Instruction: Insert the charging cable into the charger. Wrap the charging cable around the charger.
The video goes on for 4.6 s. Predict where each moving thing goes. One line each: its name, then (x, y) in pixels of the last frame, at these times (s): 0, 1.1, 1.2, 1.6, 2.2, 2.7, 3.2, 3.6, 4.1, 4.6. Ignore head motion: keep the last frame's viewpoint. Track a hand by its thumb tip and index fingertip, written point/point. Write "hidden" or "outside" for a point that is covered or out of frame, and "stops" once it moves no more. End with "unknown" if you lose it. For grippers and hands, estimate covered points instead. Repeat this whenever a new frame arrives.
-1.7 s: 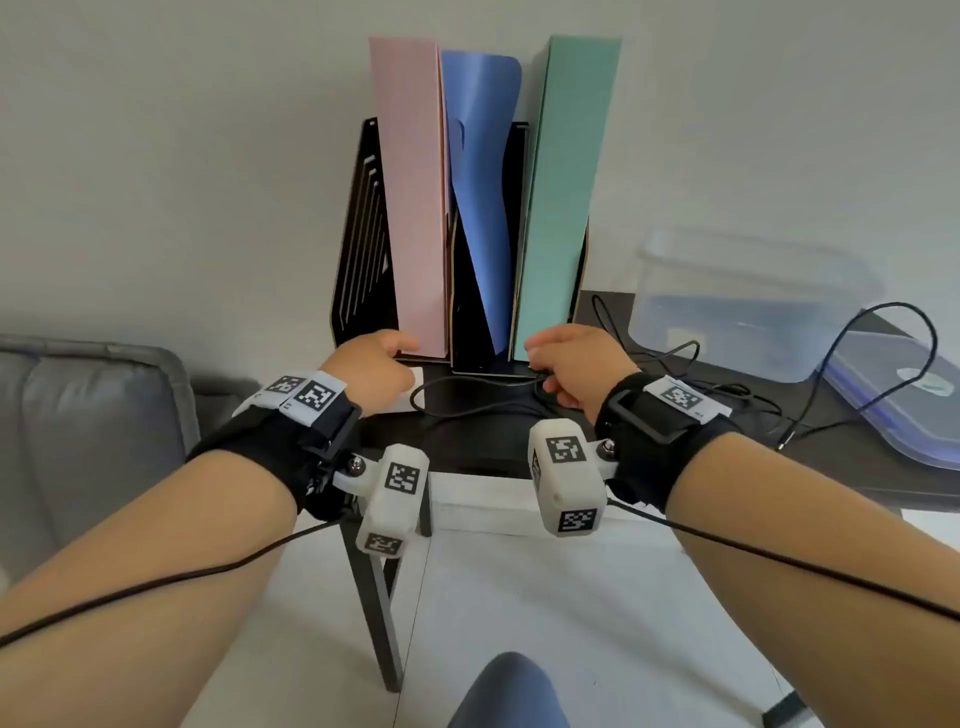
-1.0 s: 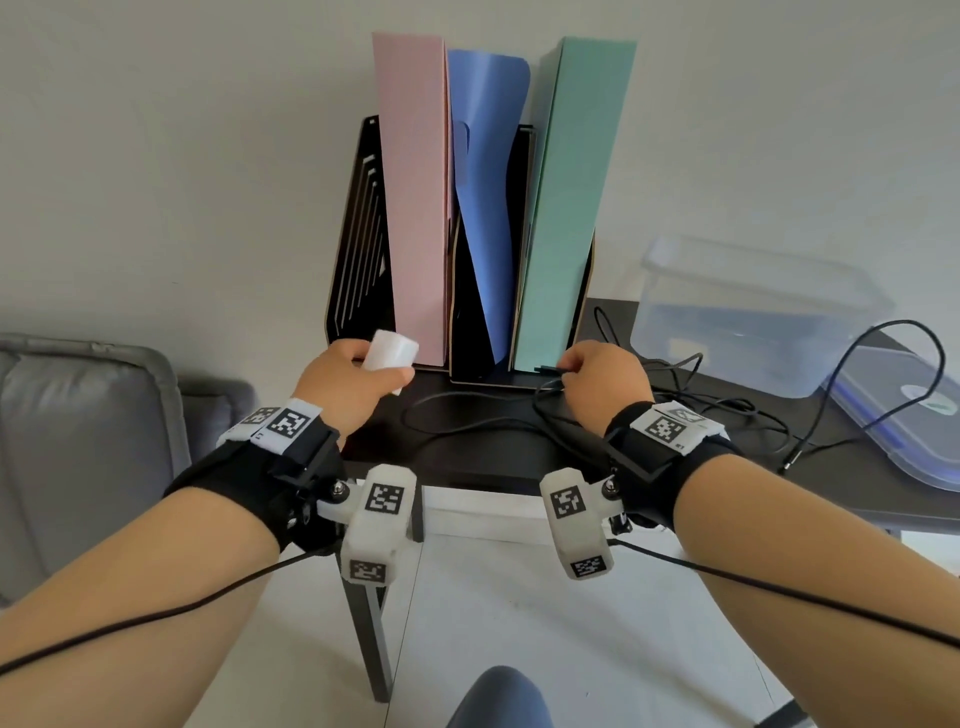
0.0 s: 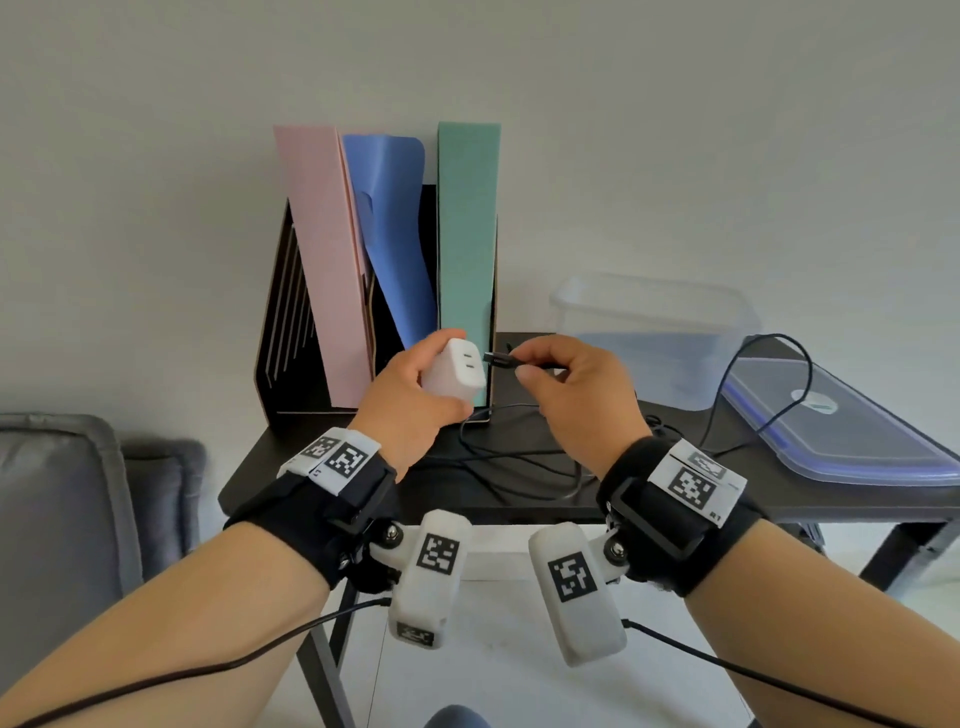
white charger plug: (456, 369) (483, 408) (483, 405) (486, 400) (514, 331) (432, 226) (503, 305) (538, 328) (508, 333) (359, 259)
black charging cable: (525, 468) (542, 467) (541, 467) (540, 441) (562, 476) (595, 442) (605, 447) (578, 467) (545, 460) (429, 380)
left hand: (472, 405)/(470, 329) (482, 435)/(500, 358) (478, 429)/(500, 355) (455, 407)/(517, 361) (545, 368)/(561, 372) (468, 264)/(505, 281) (543, 359)/(520, 373) (588, 413)/(575, 395) (564, 415)/(569, 415) (437, 316)/(438, 319)
right hand: (525, 364)/(510, 358) (539, 397)/(519, 391) (539, 399)/(518, 394) (547, 432)/(561, 448) (535, 390)/(518, 382) (617, 447)/(610, 448) (623, 367)/(630, 393) (565, 351)/(570, 375) (543, 362)/(543, 366) (473, 486)/(435, 444)

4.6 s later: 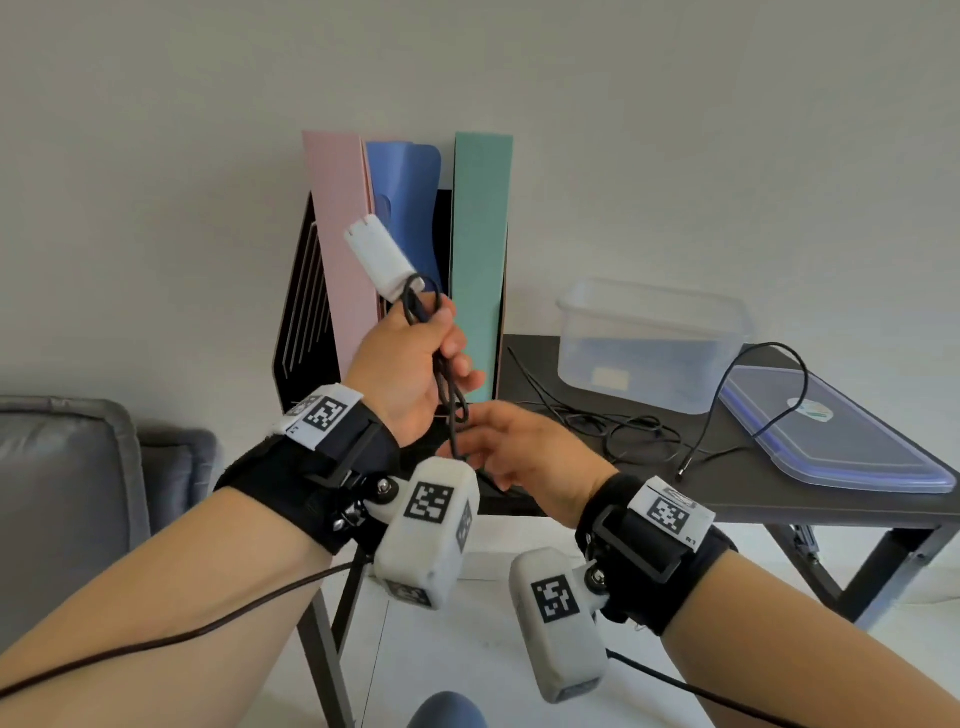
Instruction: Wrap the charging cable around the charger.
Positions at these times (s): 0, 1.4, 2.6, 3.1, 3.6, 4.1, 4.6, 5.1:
white charger plug: (381, 257) (260, 416) (181, 480) (303, 431) (397, 408) (419, 395) (387, 418) (419, 471)
black charging cable: (444, 368) (252, 489) (233, 542) (316, 489) (398, 482) (427, 484) (409, 480) (431, 529)
left hand: (451, 312)/(452, 314) (308, 480)/(300, 485) (274, 529)/(256, 528) (374, 501)/(351, 511) (455, 497)/(440, 503) (450, 439)/(468, 463) (424, 433)/(420, 474) (479, 509)/(443, 531)
right hand: (479, 471)/(444, 432) (251, 463)/(280, 443) (384, 510)/(368, 516) (358, 468)/(336, 470) (415, 445)/(423, 440) (501, 499)/(480, 476) (530, 509)/(524, 520) (498, 502)/(488, 507)

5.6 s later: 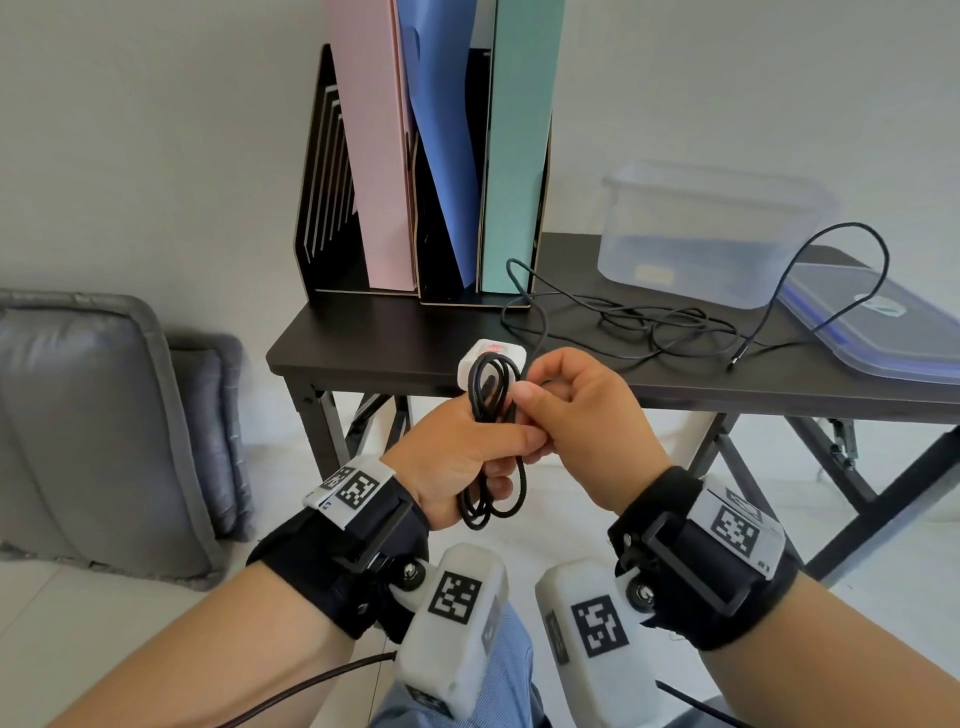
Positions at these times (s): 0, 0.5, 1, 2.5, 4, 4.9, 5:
white charger plug: (490, 362) (499, 368) (497, 307) (480, 291) (583, 274) (536, 222) (546, 215)
black charging cable: (490, 428) (490, 441) (493, 384) (525, 320) (577, 327) (563, 281) (568, 280)
left hand: (538, 439)/(532, 440) (512, 458)/(525, 434) (537, 379)/(550, 364) (550, 295)/(556, 315) (594, 341)/(621, 344) (604, 261)/(614, 258) (612, 267)/(623, 257)
right hand: (515, 385)/(522, 389) (547, 361)/(535, 337) (534, 321)/(544, 351) (602, 341)/(584, 325) (646, 272)/(620, 192) (618, 244)/(629, 250) (605, 241)/(617, 257)

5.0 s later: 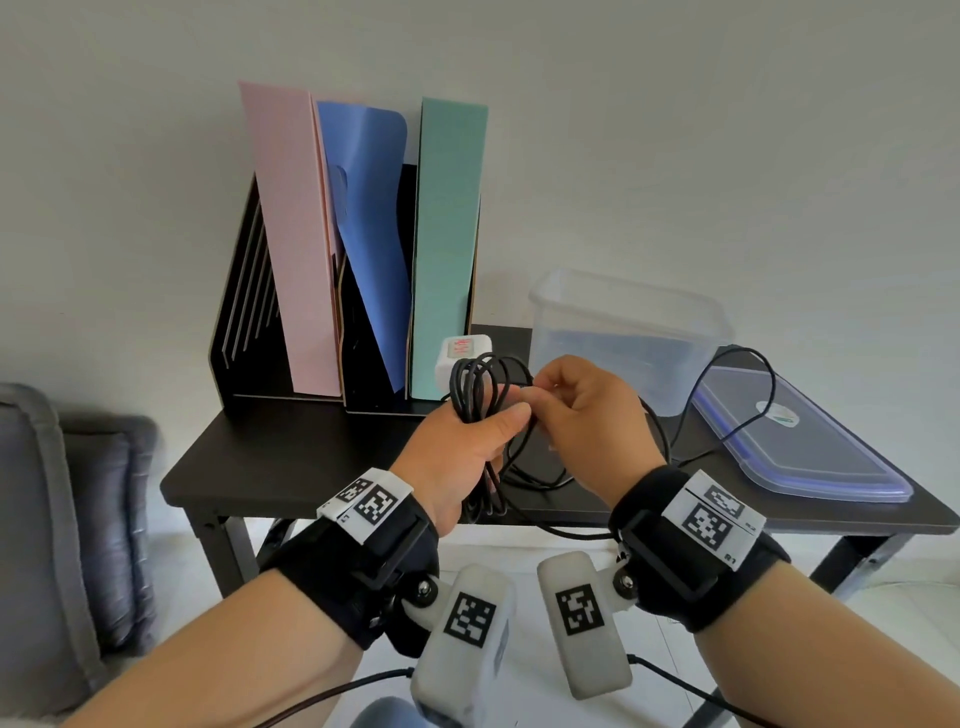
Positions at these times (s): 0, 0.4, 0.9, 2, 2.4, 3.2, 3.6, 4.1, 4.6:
white charger plug: (462, 357) (493, 375) (421, 361) (466, 387) (477, 399) (442, 361) (410, 361) (343, 389) (317, 399)
black charging cable: (483, 420) (490, 427) (455, 401) (493, 435) (488, 445) (472, 412) (464, 387) (421, 384) (396, 381)
left hand: (526, 410)/(535, 401) (534, 431)/(535, 428) (480, 385)/(483, 407) (525, 473)/(521, 443) (492, 489)/(529, 458) (515, 416)/(523, 417) (504, 384)/(511, 395) (443, 345)/(455, 362) (413, 343)/(421, 350)
right hand: (518, 384)/(531, 398) (526, 402)/(516, 425) (526, 510)/(534, 495) (542, 415)/(533, 369) (553, 380)/(531, 357) (503, 352)/(510, 400) (513, 352)/(509, 361) (480, 468)/(469, 428) (485, 456)/(483, 418)

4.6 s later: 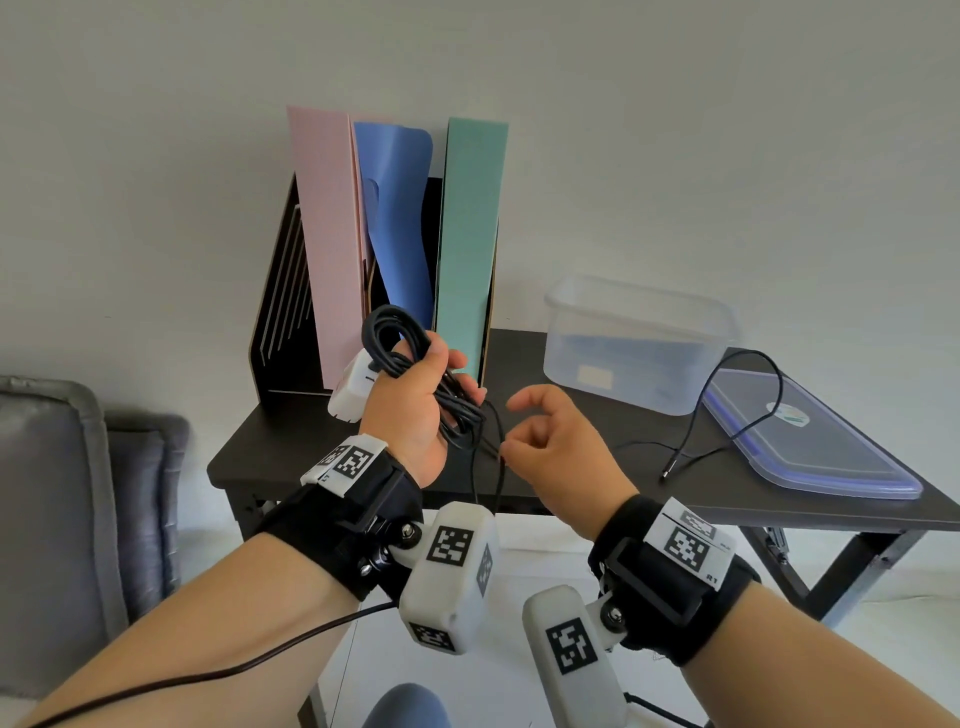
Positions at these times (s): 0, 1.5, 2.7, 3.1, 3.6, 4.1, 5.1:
white charger plug: (354, 387) (417, 409) (394, 409) (379, 410) (364, 386) (336, 412) (398, 410)
black charging cable: (425, 372) (455, 438) (446, 417) (441, 412) (421, 397) (399, 408) (452, 429)
left hand: (440, 338)/(448, 344) (483, 437)/(504, 437) (479, 395)/(488, 395) (462, 375)/(485, 387) (436, 348)/(443, 372) (412, 356)/(416, 381) (500, 428)/(482, 435)
right hand: (505, 442)/(504, 407) (549, 337)/(556, 354) (475, 445)/(462, 434) (502, 447)/(493, 436) (529, 450)/(513, 436) (551, 429)/(540, 425) (474, 425)/(488, 425)

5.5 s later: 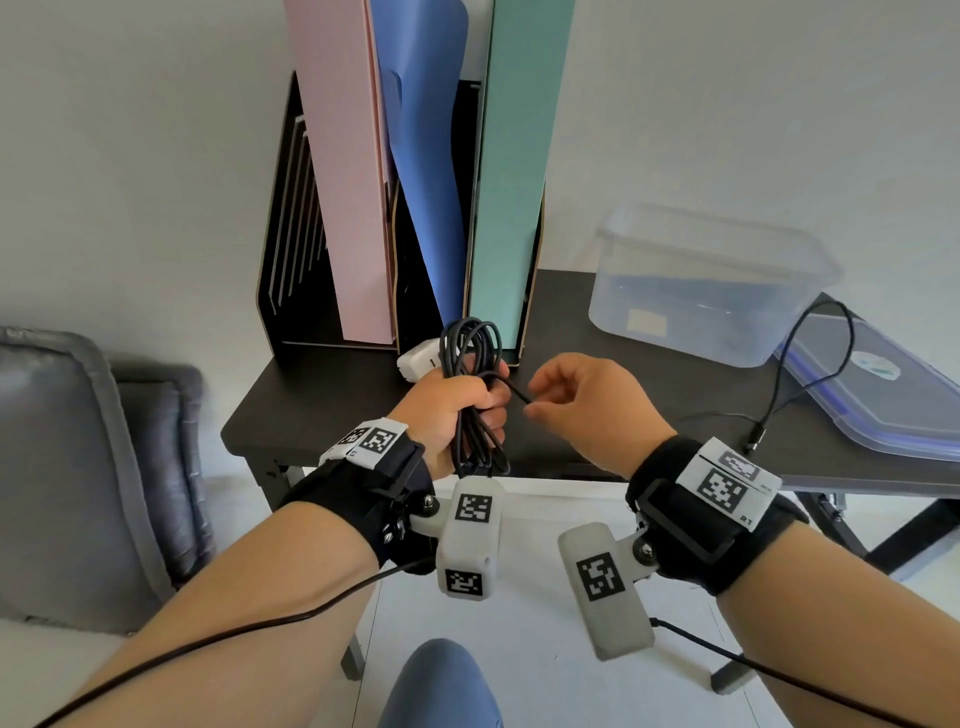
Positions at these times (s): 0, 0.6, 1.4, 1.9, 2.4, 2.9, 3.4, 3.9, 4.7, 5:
white charger plug: (420, 360) (425, 364) (410, 366) (395, 368) (400, 365) (412, 373) (406, 366) (406, 367) (445, 364) (513, 319)
black charging cable: (474, 393) (480, 397) (471, 392) (464, 388) (470, 388) (482, 394) (472, 391) (472, 390) (499, 389) (551, 359)
left hand: (495, 404)/(510, 377) (508, 406)/(528, 388) (499, 390)/(503, 377) (488, 381)/(488, 372) (497, 363)/(489, 375) (519, 385)/(516, 393) (504, 388)/(504, 383) (495, 399)/(498, 384) (518, 409)/(532, 389) (554, 390)/(589, 379)
right hand: (524, 402)/(530, 392) (518, 341)/(516, 350) (539, 405)/(514, 382) (582, 462)/(579, 454) (582, 412)/(585, 418) (504, 382)/(509, 387) (532, 363)/(533, 368) (502, 364)/(498, 364) (577, 313)/(582, 327) (647, 290)/(656, 306)

